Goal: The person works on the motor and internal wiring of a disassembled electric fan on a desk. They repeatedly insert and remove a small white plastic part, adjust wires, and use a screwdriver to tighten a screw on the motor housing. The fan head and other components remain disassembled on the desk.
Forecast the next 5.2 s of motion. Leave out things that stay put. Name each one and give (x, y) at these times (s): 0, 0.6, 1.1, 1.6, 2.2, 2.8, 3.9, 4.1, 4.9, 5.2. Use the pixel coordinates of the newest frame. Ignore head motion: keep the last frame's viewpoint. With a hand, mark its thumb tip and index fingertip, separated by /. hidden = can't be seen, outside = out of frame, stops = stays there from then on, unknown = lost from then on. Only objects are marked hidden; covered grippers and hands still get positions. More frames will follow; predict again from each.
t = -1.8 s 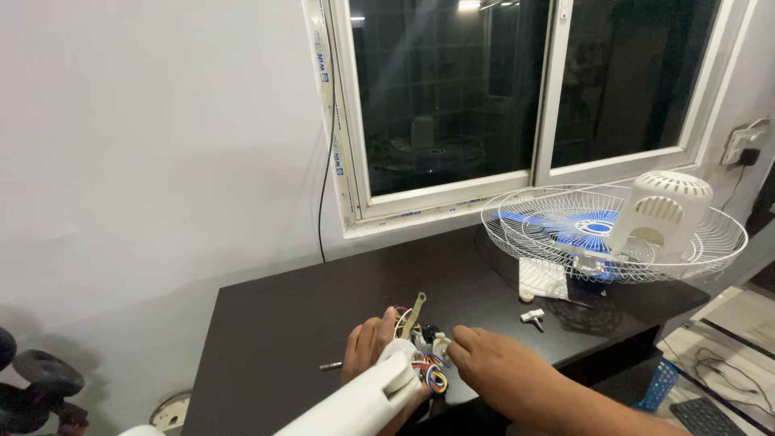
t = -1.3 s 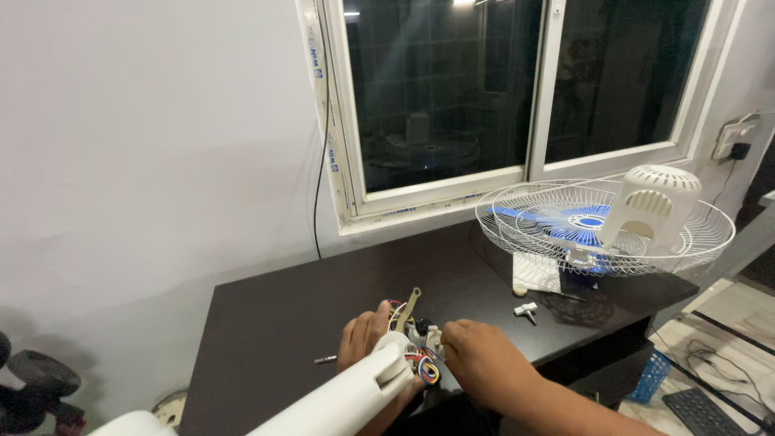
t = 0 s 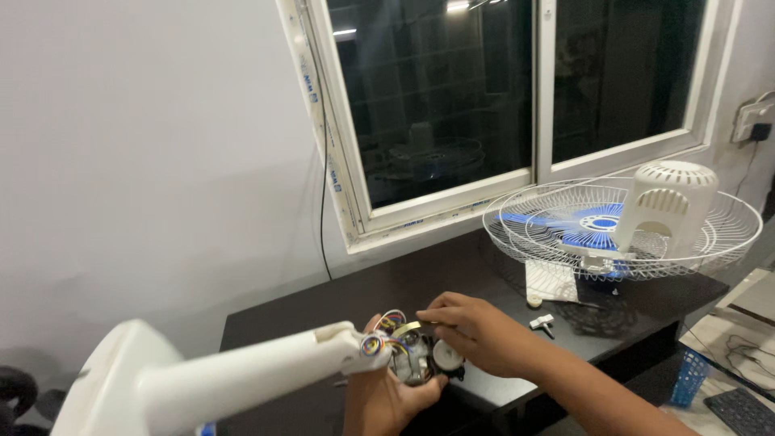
white fan stand with exposed motor: (242, 378) (251, 347) (256, 324) (255, 334) (260, 327) (276, 316) (286, 312) (289, 312) (281, 316) (287, 307)
left hand: (443, 381)/(401, 328) (438, 377)/(402, 327) (432, 370)/(395, 323) (426, 347)/(423, 325) (426, 346)/(429, 336) (435, 344)/(438, 339) (450, 347)/(448, 347) (451, 350)/(452, 348) (453, 358)/(459, 349) (444, 365)/(454, 349)
right hand: (441, 335)/(421, 319) (449, 355)/(442, 328) (437, 358)/(432, 319) (438, 361)/(431, 327) (449, 350)/(436, 325) (457, 355)/(448, 317) (460, 355)/(450, 323) (461, 355)/(451, 323) (461, 359)/(452, 322) (450, 366)/(442, 326)

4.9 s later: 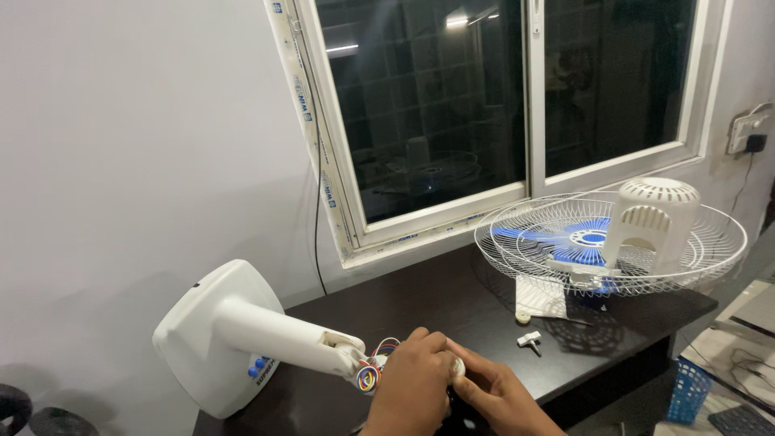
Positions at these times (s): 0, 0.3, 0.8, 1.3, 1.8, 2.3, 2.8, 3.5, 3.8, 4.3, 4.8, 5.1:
white fan stand with exposed motor: (272, 335) (278, 326) (276, 319) (272, 321) (276, 319) (279, 316) (275, 317) (277, 316) (275, 312) (274, 295) (262, 294) (262, 298)
left hand: (445, 379)/(451, 370) (437, 386)/(447, 369) (432, 380)/(432, 355) (459, 376)/(431, 349) (455, 373)/(437, 352) (451, 373)/(438, 355) (448, 377)/(435, 362) (453, 374)/(436, 352) (452, 372)/(433, 348) (453, 365)/(419, 331) (450, 357)/(416, 332) (447, 357)/(414, 333)
right hand: (455, 379)/(446, 340) (444, 386)/(436, 345) (444, 386)/(435, 352) (450, 380)/(436, 350) (450, 385)/(435, 350) (514, 348)/(510, 336) (611, 312)/(626, 312) (524, 324)/(525, 329) (450, 345)/(445, 338) (447, 342)/(442, 347) (432, 346)/(436, 358) (424, 353)/(430, 358)

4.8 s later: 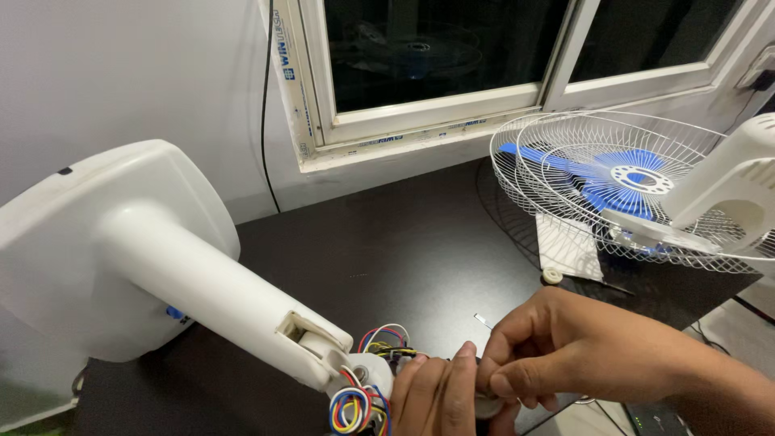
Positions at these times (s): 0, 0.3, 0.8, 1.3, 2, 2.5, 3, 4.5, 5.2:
white fan stand with exposed motor: (200, 281) (201, 285) (212, 284) (215, 288) (225, 281) (242, 275) (278, 243) (256, 257) (190, 339)
left hand: (516, 390)/(464, 350) (510, 389)/(459, 349) (503, 387)/(455, 346) (502, 375)/(452, 339) (486, 386)/(456, 349) (336, 358)/(351, 335) (364, 284)/(376, 272) (454, 411)/(428, 407) outside
right hand: (499, 385)/(501, 399) (486, 395)/(489, 397) (489, 396)/(479, 386) (479, 390)/(489, 383) (488, 384)/(498, 380) (483, 381)/(487, 374) (486, 367)/(488, 369) outside outside

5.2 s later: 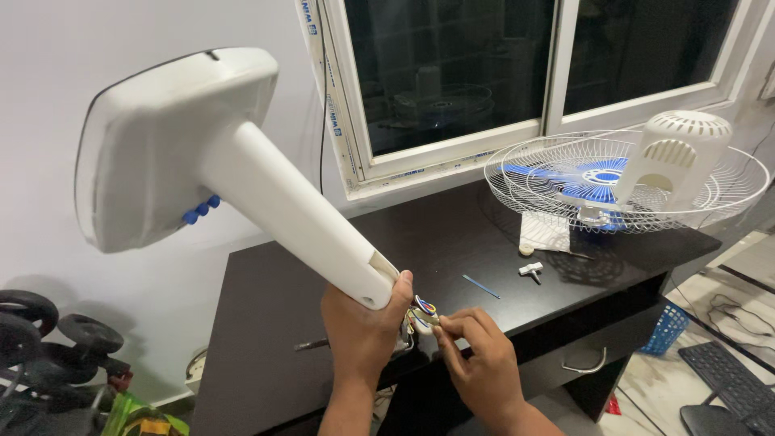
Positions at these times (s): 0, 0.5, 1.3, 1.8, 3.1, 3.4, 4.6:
white fan stand with exposed motor: (279, 200) (237, 215) (202, 233) (207, 224) (228, 215) (201, 228) (236, 228)
thin blue screwdriver: (481, 286) (481, 286) (481, 286) (476, 276) (481, 320) (459, 321) (454, 321)
left hand: (409, 275)/(394, 284) (395, 290)/(380, 301) (372, 285)/(352, 275) (383, 292)/(361, 279) (390, 300)/(370, 283) (387, 311)/(364, 289) (413, 328)/(384, 307)
right hand: (435, 332)/(441, 325) (430, 330)/(437, 323) (429, 314)/(434, 302) (486, 282)/(490, 273) (489, 336)/(483, 324) (472, 341)/(467, 324) (452, 339)/(458, 324)

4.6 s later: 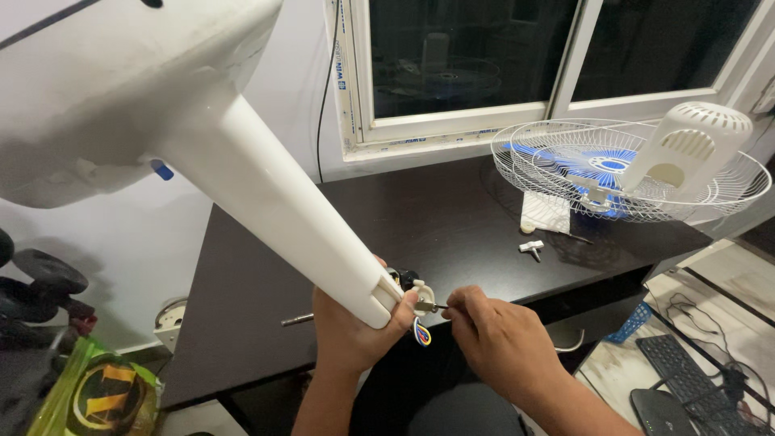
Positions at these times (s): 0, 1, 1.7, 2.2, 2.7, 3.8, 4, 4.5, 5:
white fan stand with exposed motor: (248, 182) (250, 184) (252, 187) (246, 194) (237, 200) (241, 196) (241, 194) (253, 180) (259, 191)
thin blue screwdriver: (448, 308) (447, 307) (454, 304) (448, 313) (445, 315) (457, 321) (455, 318) stops
right hand: (450, 316)/(457, 302) (454, 321)/(463, 305) (453, 309)/(457, 302) (457, 320)/(456, 305) (453, 320)/(461, 305) (447, 317)/(449, 318) (454, 324)/(455, 310) (455, 324)/(462, 311) (448, 322)/(448, 311)

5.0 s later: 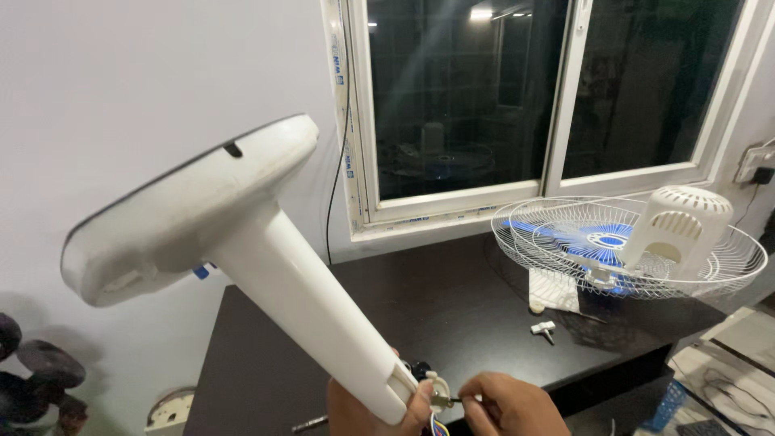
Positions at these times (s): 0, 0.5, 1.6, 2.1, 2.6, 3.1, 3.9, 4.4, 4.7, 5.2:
white fan stand with exposed motor: (281, 276) (273, 268) (271, 261) (276, 262) (267, 257) (269, 255) (265, 265) (267, 263) (270, 262) (274, 262)
thin blue screwdriver: (467, 398) (470, 392) (468, 384) (457, 390) (462, 382) (465, 381) (468, 384) (471, 385) (468, 385) (468, 392)
left hand: (427, 377)/(396, 351) (425, 378)/(401, 353) (421, 365)/(399, 354) (422, 372)/(401, 360) (412, 364)/(394, 348) (417, 366)/(404, 368) (411, 371)/(390, 348) (414, 371)/(389, 347) (418, 375)/(392, 349) (421, 372)/(404, 362)
right hand: (465, 400)/(464, 387) (478, 389)/(466, 383) (467, 390)/(467, 376) (472, 407)/(475, 389) (474, 397)/(472, 382) (464, 398)/(471, 385) (473, 387)/(466, 377) (474, 387)/(465, 379) (471, 389)/(461, 377) (472, 407)/(462, 388)

